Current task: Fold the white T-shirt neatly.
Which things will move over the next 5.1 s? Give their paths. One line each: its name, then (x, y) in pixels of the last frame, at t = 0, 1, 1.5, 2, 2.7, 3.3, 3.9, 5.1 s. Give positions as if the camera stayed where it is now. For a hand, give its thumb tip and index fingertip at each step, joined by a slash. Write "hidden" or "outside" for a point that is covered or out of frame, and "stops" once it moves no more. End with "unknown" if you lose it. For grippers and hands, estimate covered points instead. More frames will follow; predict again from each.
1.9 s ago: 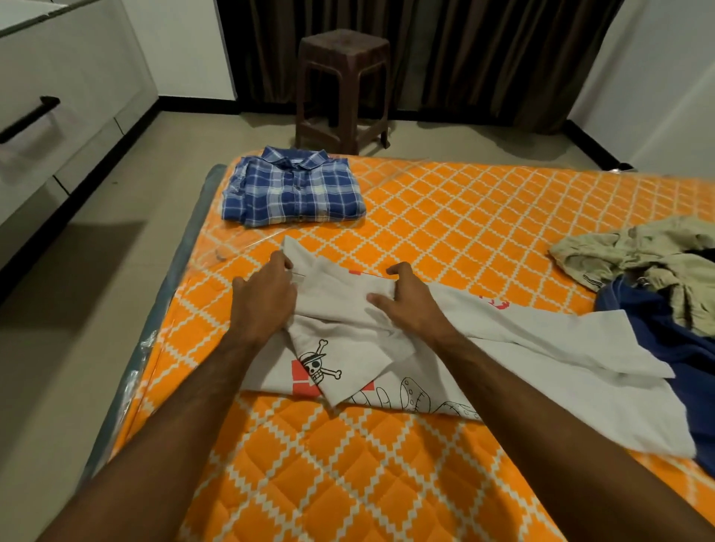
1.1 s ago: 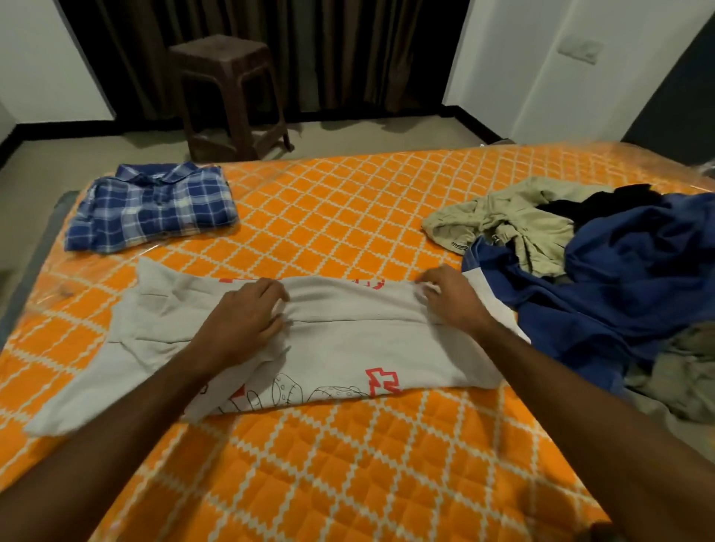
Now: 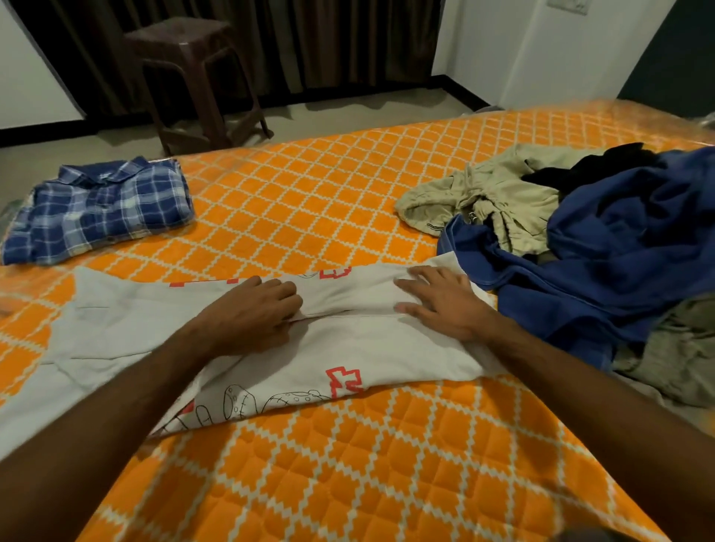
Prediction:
white printed T-shirt: (263, 346) (274, 334) (271, 329) (245, 346) (215, 355) (218, 351) (267, 373) (254, 292)
left hand: (288, 321)/(284, 316) (433, 334)/(423, 297) (425, 335)/(419, 298) (419, 325)/(411, 294) (210, 301)/(199, 274) (285, 350)/(279, 311) (275, 336)/(297, 340) (216, 314)/(245, 301)
right hand: (401, 303)/(398, 280) (459, 283)/(496, 297) (447, 288)/(444, 288) (435, 257)/(436, 260) (330, 281)/(348, 272) (336, 305)/(337, 289) (274, 272)/(278, 267) (220, 253)/(227, 236)

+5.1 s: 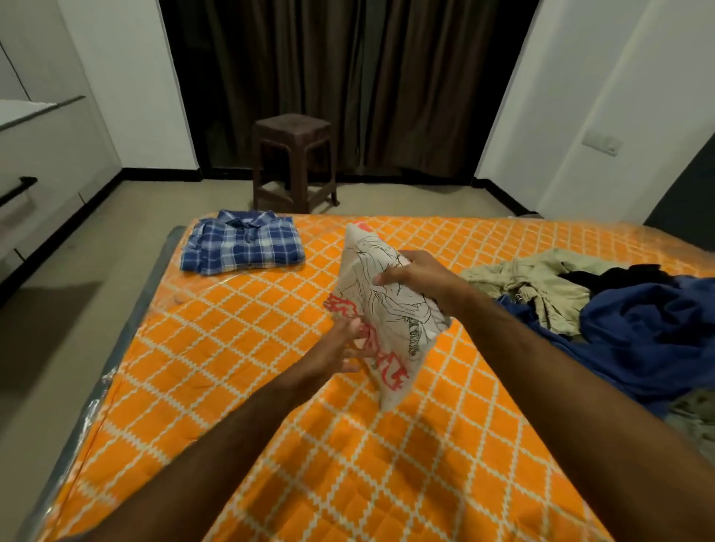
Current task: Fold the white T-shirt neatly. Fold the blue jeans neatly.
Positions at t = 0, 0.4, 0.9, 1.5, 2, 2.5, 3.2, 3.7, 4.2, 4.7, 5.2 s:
white printed T-shirt: (385, 313) (336, 365) (355, 424) (358, 220) (304, 149) (339, 218) (373, 230) stops
blue jeans: (637, 333) (637, 333) (637, 333) (637, 333) (637, 333) (637, 333) (637, 333) (664, 332) (647, 373) (647, 389) (594, 430)
left hand: (361, 322)/(369, 320) (287, 333)/(299, 364) (325, 407)/(315, 403) (330, 236)/(322, 235) (288, 170)/(282, 167) (315, 247)/(301, 235) (380, 307)/(372, 296) (453, 360)/(444, 337) (510, 356)/(492, 331) (468, 441)/(452, 438) (527, 386)/(505, 375)
right hand: (377, 285)/(377, 275) (354, 427)/(328, 390) (383, 406)/(400, 413) (385, 235)/(376, 235) (338, 168)/(334, 169) (363, 245)/(367, 242) (403, 315)/(403, 298) (558, 371)/(588, 350) (497, 434)/(485, 413) (613, 365)/(630, 362) (507, 479)/(484, 471)

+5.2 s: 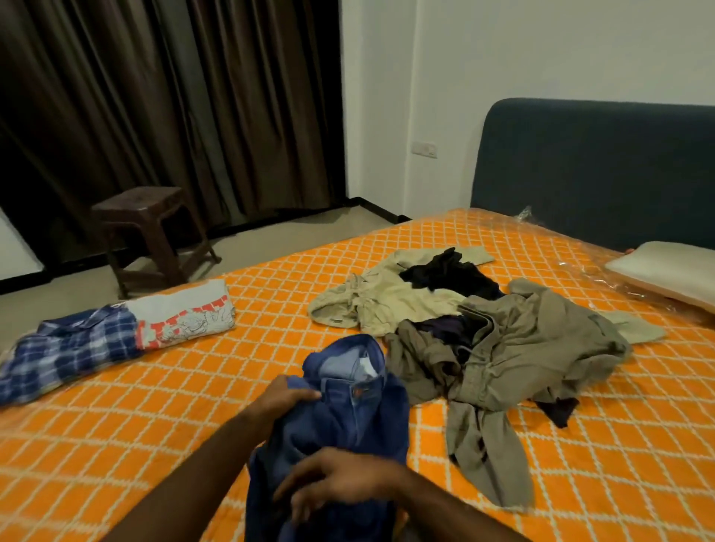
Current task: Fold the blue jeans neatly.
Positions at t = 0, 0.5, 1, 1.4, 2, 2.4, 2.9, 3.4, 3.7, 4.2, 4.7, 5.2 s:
blue jeans: (335, 430) (308, 483) (307, 493) (273, 388) (157, 172) (117, 170) (164, 222) (170, 219) (153, 198) (153, 168) (69, 159) (51, 143)
left hand: (327, 401)/(318, 396) (210, 441)/(202, 419) (210, 446)/(193, 435) (93, 322)/(78, 322) outside unknown
right hand: (297, 499)/(282, 500) (342, 380)/(341, 349) (333, 375)/(337, 364) (307, 287)/(330, 277) outside outside outside/(223, 24) outside outside outside outside unknown

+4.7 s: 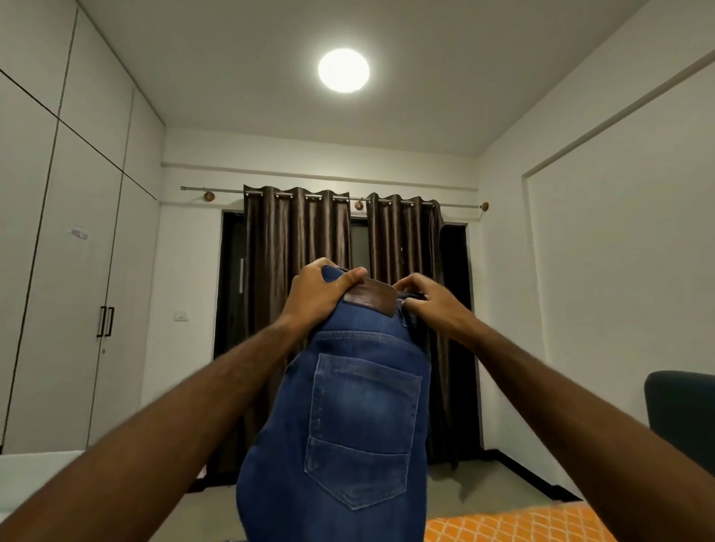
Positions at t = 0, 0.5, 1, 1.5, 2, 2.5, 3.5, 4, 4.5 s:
blue jeans: (346, 430) (356, 429) (385, 403) (369, 434) (314, 429) (369, 407) outside outside outside
left hand: (363, 269)/(345, 278) (361, 259)/(355, 265) (344, 391)/(343, 384) (359, 305)/(353, 292) (323, 280)/(302, 284) (325, 289)/(323, 280) outside outside outside
right hand: (400, 297)/(396, 290) (349, 301)/(349, 279) (375, 251)/(386, 247) (342, 288)/(357, 280) (378, 317)/(385, 321) (400, 248)/(392, 251) outside outside outside

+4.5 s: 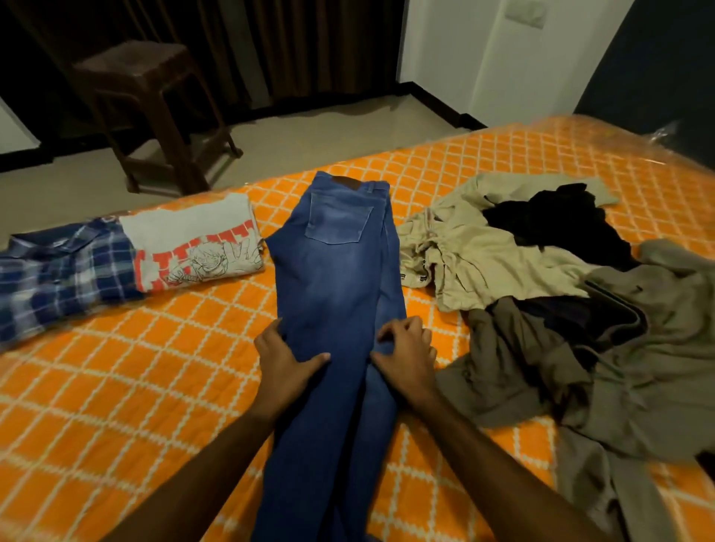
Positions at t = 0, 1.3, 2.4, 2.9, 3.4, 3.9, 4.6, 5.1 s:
blue jeans: (335, 341) (344, 442) (368, 433) (351, 466) (341, 498) (330, 515) (327, 510) outside
left hand: (330, 353)/(282, 323) (318, 499)/(323, 524) (326, 470)/(343, 462) (285, 511)/(307, 514) outside outside outside unknown
right hand: (371, 351)/(379, 335) (341, 476)/(336, 450) (404, 527)/(389, 472) outside/(375, 518) outside outside outside outside

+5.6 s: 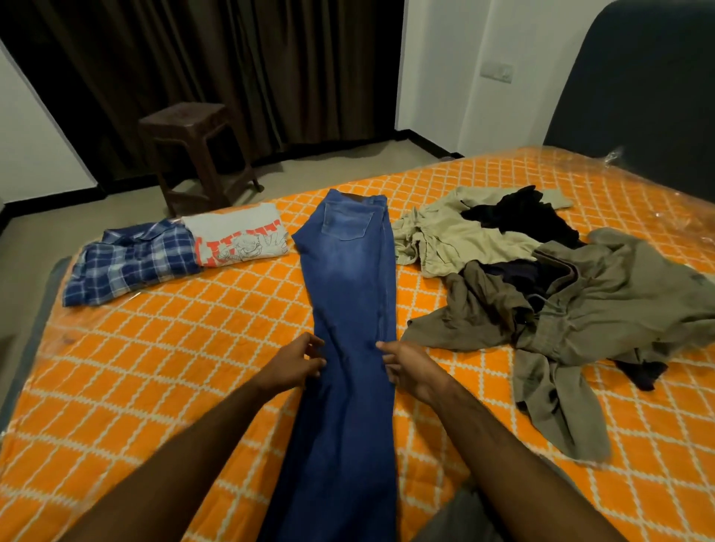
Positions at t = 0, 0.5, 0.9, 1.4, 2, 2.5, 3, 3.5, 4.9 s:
blue jeans: (351, 341) (350, 315) (357, 319) (357, 321) (352, 339) (349, 360) (345, 375) stops
left hand: (320, 361)/(321, 348) (333, 315)/(310, 309) (334, 316)/(325, 329) (307, 311)/(312, 321) (332, 346)/(328, 349) (318, 410)/(297, 427) (309, 499)/(281, 503) (312, 512)/(292, 507) (284, 503)/(260, 511)
right hand: (376, 345)/(373, 355) (362, 299)/(374, 301) (380, 308)/(385, 307) (385, 327)/(387, 319) (377, 337)/(380, 345) (365, 411)/(371, 402) (340, 466)/(360, 456) (352, 525)/(353, 511) outside

